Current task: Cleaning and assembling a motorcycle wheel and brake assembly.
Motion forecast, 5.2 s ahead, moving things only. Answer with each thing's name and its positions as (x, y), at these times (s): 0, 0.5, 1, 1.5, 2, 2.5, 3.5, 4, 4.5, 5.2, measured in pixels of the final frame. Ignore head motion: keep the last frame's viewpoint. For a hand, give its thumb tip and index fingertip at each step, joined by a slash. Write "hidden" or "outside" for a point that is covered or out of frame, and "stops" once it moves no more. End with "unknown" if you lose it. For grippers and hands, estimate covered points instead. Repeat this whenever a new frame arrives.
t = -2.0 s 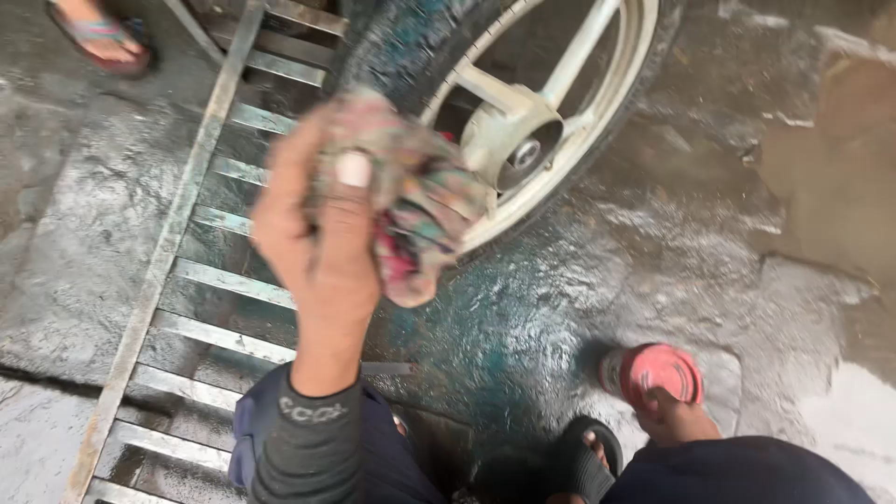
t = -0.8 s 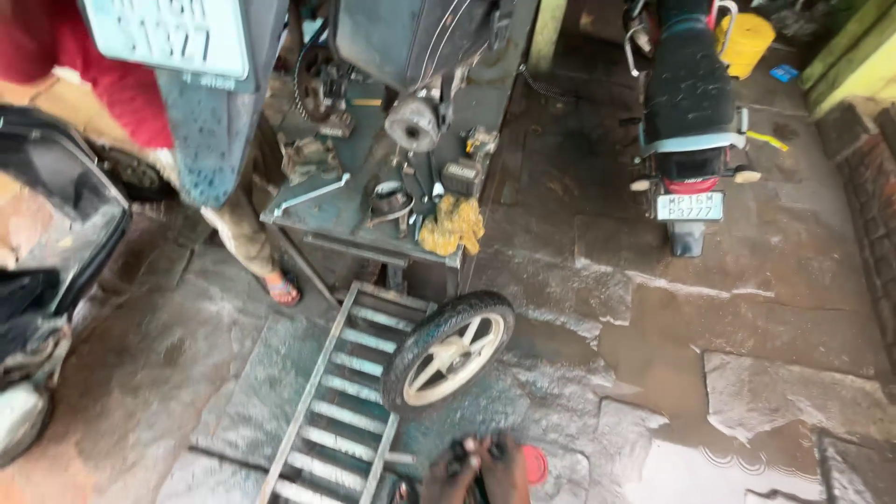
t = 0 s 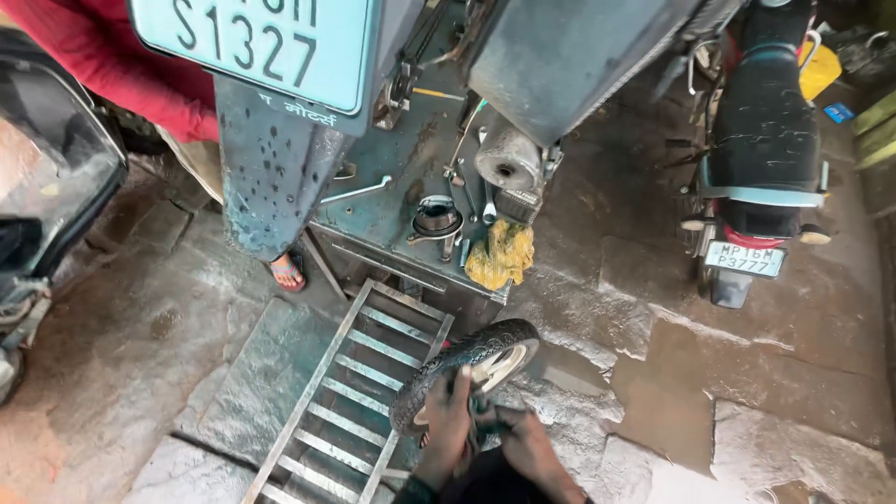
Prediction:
dirty multicolored rag: (480, 420) (492, 379) (461, 282) (448, 255) (440, 278) (428, 378) (450, 354) (466, 329) (459, 289) (457, 269)
greasy yellow cloth: (501, 255) (501, 255) (512, 215) (568, 205) (590, 236) (486, 256) (560, 182) (635, 255) (700, 275) (633, 241)
round drum brake plate with shoes: (437, 220) (437, 220) (437, 220) (427, 217) (438, 228) (412, 313) (444, 285) (486, 272) (482, 243) (481, 233)
left hand: (461, 373)/(469, 378) (481, 324)/(490, 339) (445, 255)/(445, 245) (421, 223)/(431, 227) (413, 245)/(422, 248) (393, 348)/(403, 349) (421, 316)/(429, 319) (457, 286)/(441, 293) (458, 248)/(450, 246) (465, 233)/(456, 238)
right hand: (493, 434)/(480, 415) (489, 351)/(485, 334) (504, 237)/(513, 222) (584, 228)/(587, 224) (612, 250)/(614, 251) (482, 261)/(477, 249) (598, 182)/(571, 178) (629, 262)/(622, 255) (709, 295)/(715, 285) (655, 250)/(637, 237)

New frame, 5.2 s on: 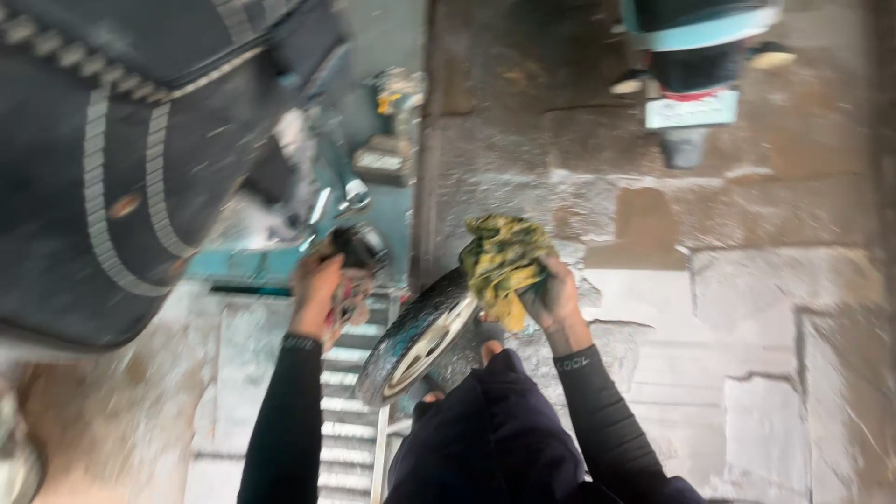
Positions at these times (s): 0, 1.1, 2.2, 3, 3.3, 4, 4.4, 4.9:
dirty multicolored rag: (347, 297) (367, 302) hidden (348, 322) (344, 322) (334, 322) (357, 291) (335, 333)
greasy yellow cloth: (504, 263) (398, 260) (449, 285) (444, 261) (476, 244) (466, 279) (408, 272) (404, 270)
round drum brake plate with shoes: (358, 248) (376, 266) (396, 262) (396, 261) (382, 263) (350, 267) (364, 245) (365, 247)
left hand: (341, 254)/(337, 256) (370, 274)/(356, 255) (403, 292)/(382, 254) (396, 283)/(381, 243) (396, 295)/(381, 258) (335, 269)/(308, 252) (358, 249)/(341, 243) (337, 301)/(319, 282)
right hand: (539, 256)/(520, 235) (391, 249)/(393, 229) (378, 277)/(373, 273) (413, 218)/(424, 212) (498, 213)/(486, 190) (496, 273)/(479, 245) (413, 266)/(404, 250) (396, 259)/(393, 238)

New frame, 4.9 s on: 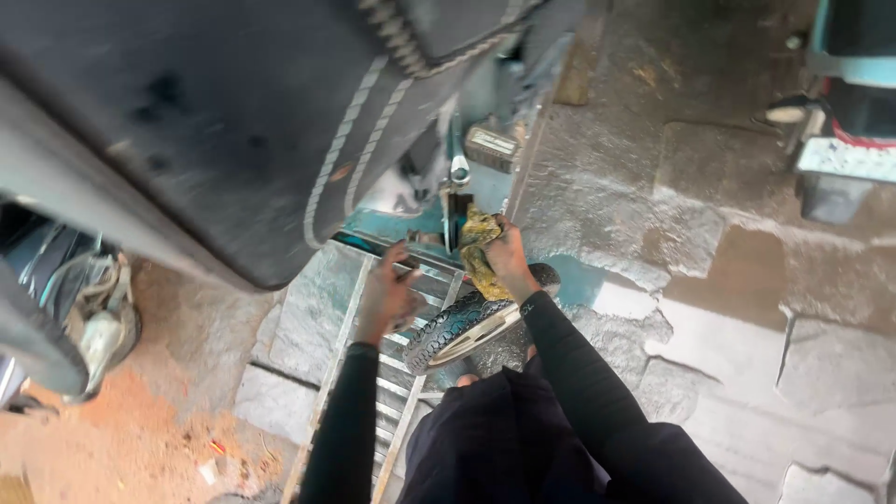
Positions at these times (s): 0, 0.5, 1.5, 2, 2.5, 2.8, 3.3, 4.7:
dirty multicolored rag: (406, 294) (423, 289) (450, 263) (448, 262) (445, 269) stops
greasy yellow cloth: (482, 252) (483, 265) (495, 233) (498, 248) (498, 241) (505, 242) (504, 247) (490, 263)
round drum brake plate with shoes: (451, 220) (445, 242) (457, 226) (461, 229) (460, 237) stops
left hand: (416, 266)/(403, 242) (433, 241)/(427, 233) (440, 218)/(422, 213) (424, 219)/(413, 212) (431, 226)/(421, 221) (434, 229)/(426, 222) (432, 228)/(423, 226) (427, 228)/(420, 226)
right hand: (477, 239)/(480, 218) (483, 238)/(486, 227) (484, 243)/(491, 217) (511, 225)/(511, 211) (498, 227)/(496, 217) (476, 239)/(462, 214) (506, 232)/(487, 221) (498, 216)/(502, 213)

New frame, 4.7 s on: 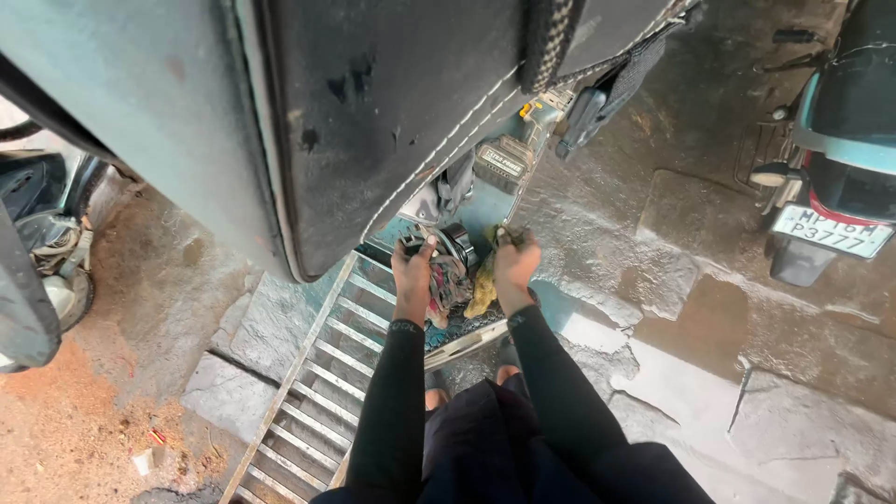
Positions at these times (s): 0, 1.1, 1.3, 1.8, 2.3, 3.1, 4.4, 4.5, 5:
dirty multicolored rag: (445, 284) (444, 281) (441, 279) (445, 279) (439, 293) (430, 266) (359, 358) (387, 328) (362, 358)
greasy yellow cloth: (486, 277) (483, 246) (489, 251) (594, 234) (553, 146) (506, 165) stops
left hand: (429, 235)/(421, 232) (427, 233)/(418, 227) (426, 237)/(414, 226) (430, 238)/(419, 230) (425, 242)/(412, 236) (423, 220)/(425, 220) (363, 371)/(363, 363) (354, 384)/(345, 371) (349, 348)/(381, 335)
right hand: (499, 231)/(504, 229) (481, 238)/(486, 226) (495, 238)/(491, 227) (625, 236)/(622, 210) (574, 129)/(573, 106) (481, 266)/(481, 253) (381, 353)/(373, 343) (400, 329)/(394, 324) (377, 403)/(383, 377)

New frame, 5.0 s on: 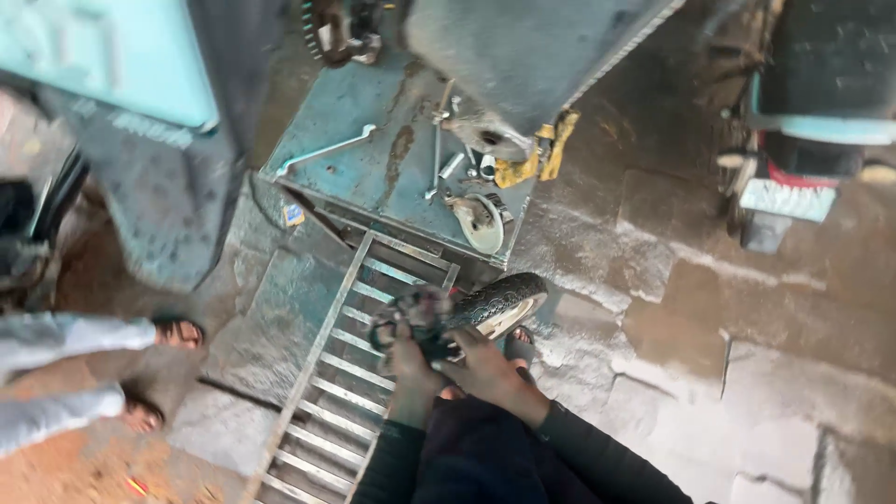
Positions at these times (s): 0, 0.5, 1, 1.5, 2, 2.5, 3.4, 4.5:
dirty multicolored rag: (417, 319) (402, 307) (469, 328) (400, 237) (430, 249) (477, 296) (491, 290) (488, 311)
round drum brake plate with shoes: (483, 223) (483, 223) (483, 223) (471, 215) (472, 225) (489, 222) (518, 233) (485, 235)
left hand: (400, 315)/(428, 299) (419, 310)/(410, 284) (442, 315)/(432, 312) (442, 217)/(448, 187) (452, 222)/(443, 227) (474, 255)/(478, 253) (481, 293)/(474, 273) (474, 269)/(479, 267)
right hand: (443, 355)/(444, 330) (508, 348)/(498, 332) (509, 330)/(502, 322) (577, 314)/(570, 298) (631, 331)/(626, 314) (597, 315)/(591, 300) (575, 316)/(578, 307) (612, 306)/(617, 299)

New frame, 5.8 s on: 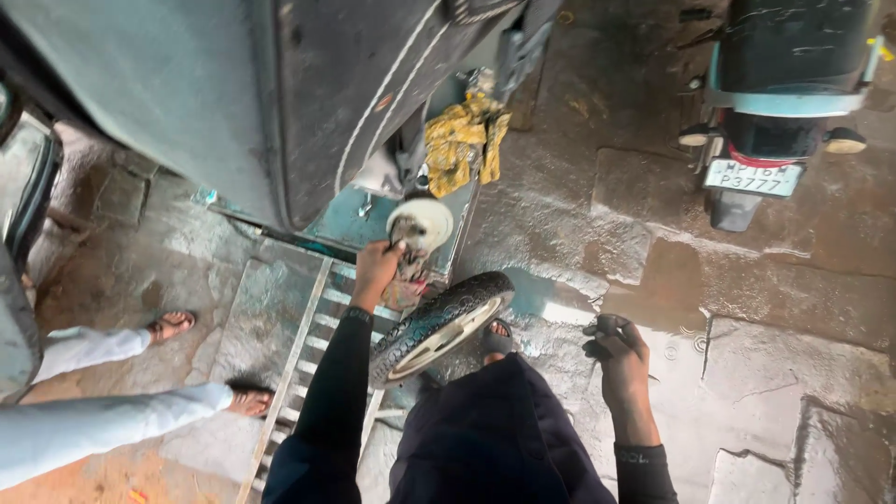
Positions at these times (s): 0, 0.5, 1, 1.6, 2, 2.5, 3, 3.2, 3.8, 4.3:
dirty multicolored rag: (405, 284) (408, 281) (416, 270) (420, 264) (418, 277) (419, 279) (419, 282) (418, 283) (420, 282) (424, 270)
round drum brake plate with shoes: (420, 224) (409, 221) (411, 212) (403, 211) (406, 214) (406, 212) (410, 213) (409, 212) (411, 215) (419, 211)
left hand: (404, 244)/(394, 251) (400, 245)/(391, 254) (397, 224)/(396, 241) (393, 228)/(393, 244) (401, 240)/(398, 249) (400, 235)/(396, 246) (402, 236)/(398, 246) (401, 237)/(398, 246) (403, 236)/(398, 246) (412, 231)/(404, 243)
right hand: (603, 337)/(601, 319) (571, 315)/(567, 295) (570, 321)/(567, 299) (561, 320)/(558, 301) (437, 264)/(408, 229) (419, 255)/(391, 217) (421, 255)/(396, 218) (421, 254)/(397, 218) (425, 257)/(412, 233) (473, 296)/(468, 281)

